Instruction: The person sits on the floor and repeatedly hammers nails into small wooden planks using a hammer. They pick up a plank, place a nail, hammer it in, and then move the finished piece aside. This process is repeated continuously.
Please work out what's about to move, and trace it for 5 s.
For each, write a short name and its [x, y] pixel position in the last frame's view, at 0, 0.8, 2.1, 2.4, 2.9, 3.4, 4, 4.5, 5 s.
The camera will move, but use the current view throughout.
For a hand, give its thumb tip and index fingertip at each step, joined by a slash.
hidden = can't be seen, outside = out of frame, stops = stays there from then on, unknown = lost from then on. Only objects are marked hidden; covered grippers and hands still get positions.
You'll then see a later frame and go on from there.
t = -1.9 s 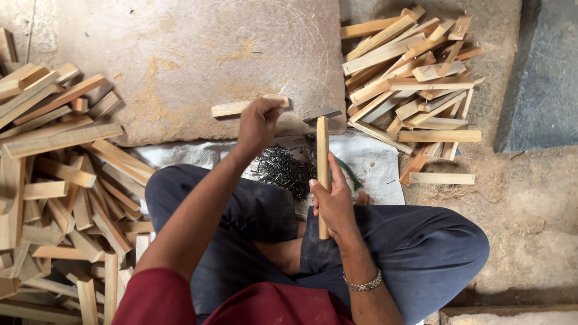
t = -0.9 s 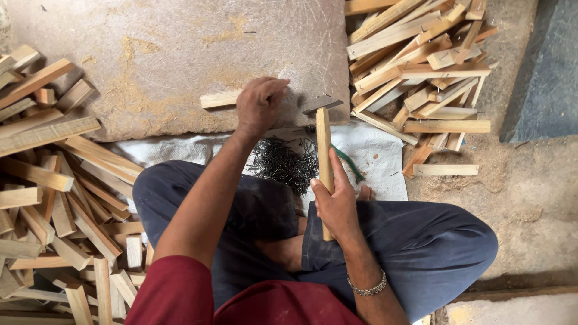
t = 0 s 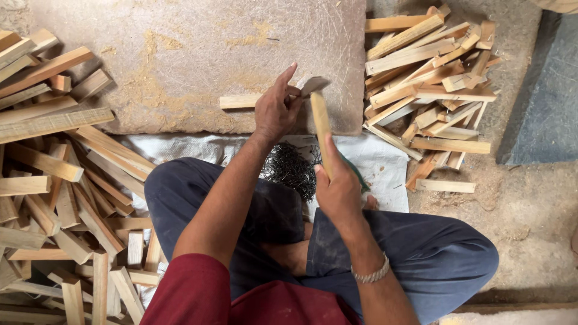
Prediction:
hammer with wooden handle: [323, 134] [336, 163] [344, 176] [343, 176] [331, 168] [332, 167] [345, 183] [345, 175] [344, 174]
pale wooden plank: [256, 100] [258, 102] [273, 102] [269, 103] stops
left hand: [304, 98]/[293, 64] [297, 99]/[297, 75] [285, 110]/[278, 97] [296, 156]/[296, 151] [305, 187]/[304, 184] [305, 189]/[303, 188] [299, 117]/[297, 118] [303, 94]/[307, 92] [307, 94]/[311, 93]
right hand: [316, 163]/[335, 132] [324, 193]/[344, 162] [330, 196]/[352, 167] [328, 198]/[350, 169] [322, 191]/[340, 161] [322, 190]/[339, 159] [331, 203]/[352, 172] [332, 197]/[351, 167] [331, 190]/[355, 159]

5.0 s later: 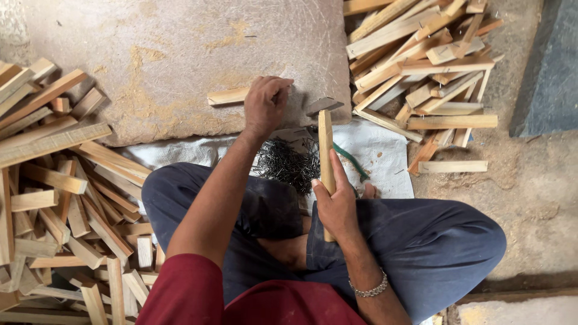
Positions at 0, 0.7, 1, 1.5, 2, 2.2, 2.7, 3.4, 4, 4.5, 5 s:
hammer with wooden handle: [326, 159] [317, 109] [315, 116] [313, 170] [317, 170] [319, 177] [318, 170] [314, 165] [321, 167] [323, 167] [324, 163]
pale wooden plank: [246, 94] [246, 93] [248, 91] [250, 93] [311, 62] [461, 8] [521, 1] stops
tan wooden plank: hidden hidden hidden hidden hidden hidden hidden [113, 158] [140, 98] [250, 94] [257, 83]
left hand: [287, 83]/[290, 81] [286, 87]/[264, 52] [273, 83]/[260, 50] [275, 80]/[255, 51] [303, 77]/[311, 27] [467, 34]/outside [172, 144]/[170, 135] [148, 174]/[146, 174] [130, 101]/[134, 93] [261, 93]/[261, 85] [268, 82]/[269, 76]
right hand: [314, 176]/[336, 142] [310, 150]/[326, 117] [306, 156]/[318, 130] [301, 187]/[323, 157] [307, 186]/[323, 158] [311, 187]/[324, 159] [311, 187]/[325, 160] [307, 182]/[321, 153] [314, 183]/[327, 154] [315, 183]/[329, 155] [314, 177]/[330, 151]

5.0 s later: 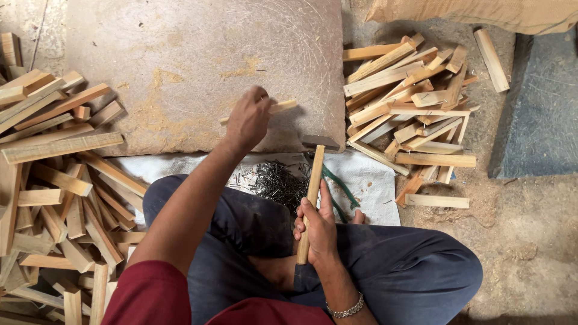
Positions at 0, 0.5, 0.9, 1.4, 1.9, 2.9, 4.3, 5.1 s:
hammer with wooden handle: [313, 188] [310, 189] [305, 188] [294, 177] [314, 192] [316, 187] [314, 122] [316, 186]
tan wooden plank: [259, 112] [260, 119] [248, 124] [248, 124] [248, 124] [248, 124] [245, 120] [256, 119]
left hand: [269, 112]/[271, 107] [270, 122]/[271, 112] [280, 206]/[279, 200] [279, 199]/[277, 194] [278, 183]/[281, 174] [282, 112]/[286, 111] [279, 117]/[265, 82] [290, 105]/[296, 91]
right hand: [304, 200]/[320, 178] [300, 200]/[318, 179] [294, 204]/[317, 178] [284, 192]/[300, 159] [303, 209]/[321, 182] [306, 199]/[321, 177] [299, 171]/[319, 145] [305, 205]/[323, 176]

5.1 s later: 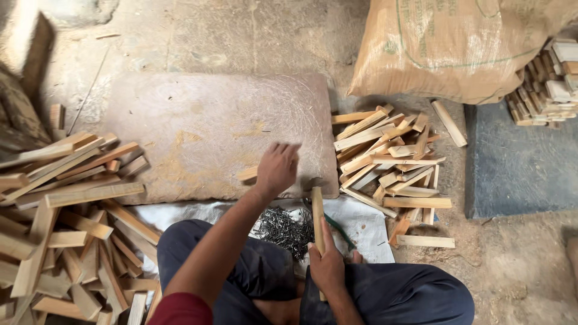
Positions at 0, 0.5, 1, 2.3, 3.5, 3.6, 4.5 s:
hammer with wooden handle: [319, 226] [321, 230] [320, 228] [323, 235] [324, 228] [322, 220] [337, 179]
left hand: [294, 157]/[299, 146] [248, 170]/[235, 172] [266, 174]/[267, 167] [289, 216]/[290, 213] [295, 166]/[297, 166] [295, 167]/[297, 163] [283, 168]/[276, 142]
right hand: [310, 244]/[325, 216] [312, 249]/[328, 221] [310, 246]/[326, 218] [311, 254]/[329, 228] [314, 242]/[334, 215] [313, 236]/[329, 207] [314, 213]/[330, 194]

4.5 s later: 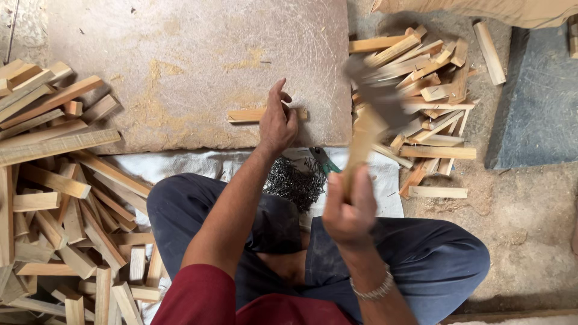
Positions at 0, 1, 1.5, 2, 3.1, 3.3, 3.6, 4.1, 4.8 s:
hammer with wooden handle: [364, 135] [335, 190] [333, 190] [335, 185] [335, 186] [334, 188] [330, 183] [324, 178] [320, 180]
tan wooden plank: [265, 115] [315, 89] [487, 60] stops
orange-toned wooden plank: hidden hidden hidden [139, 192] [230, 144] [262, 130] [273, 117] [261, 119] [261, 119]
left hand: [290, 111]/[281, 80] [326, 99]/[338, 75] [354, 157]/[364, 144] [138, 182]/[137, 180] [207, 111]/[224, 108] [285, 118]/[280, 108] [295, 121]/[300, 105] [294, 193]/[295, 184] [295, 194]/[293, 193]
right hand: [333, 175]/[354, 153] [325, 203]/[341, 176] [326, 202]/[343, 179] [327, 200]/[343, 174] [324, 203]/[341, 176] [325, 204]/[341, 176] [321, 195]/[338, 171] [312, 194]/[331, 171] [307, 193]/[328, 166]

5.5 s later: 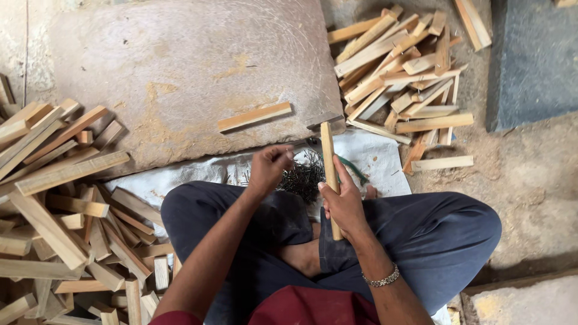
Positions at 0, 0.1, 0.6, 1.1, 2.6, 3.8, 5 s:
hammer with wooden handle: [330, 167] [331, 166] [336, 162] [333, 161] [313, 116] [340, 171] [324, 153]
orange-toned wooden plank: [255, 116] [255, 116] [255, 116] [255, 116] [254, 110] [270, 108] [259, 117]
left hand: [290, 156]/[292, 151] [287, 140]/[287, 140] [284, 98]/[284, 96] [285, 99]/[286, 99] [277, 104]/[264, 75] [241, 100]/[237, 103] [304, 177]/[299, 176]
right hand: [319, 186]/[335, 157] [321, 185]/[336, 156] [326, 178]/[341, 153] [324, 178]/[338, 153] [319, 159]/[323, 128] [332, 190]/[344, 160] [313, 170]/[329, 138]

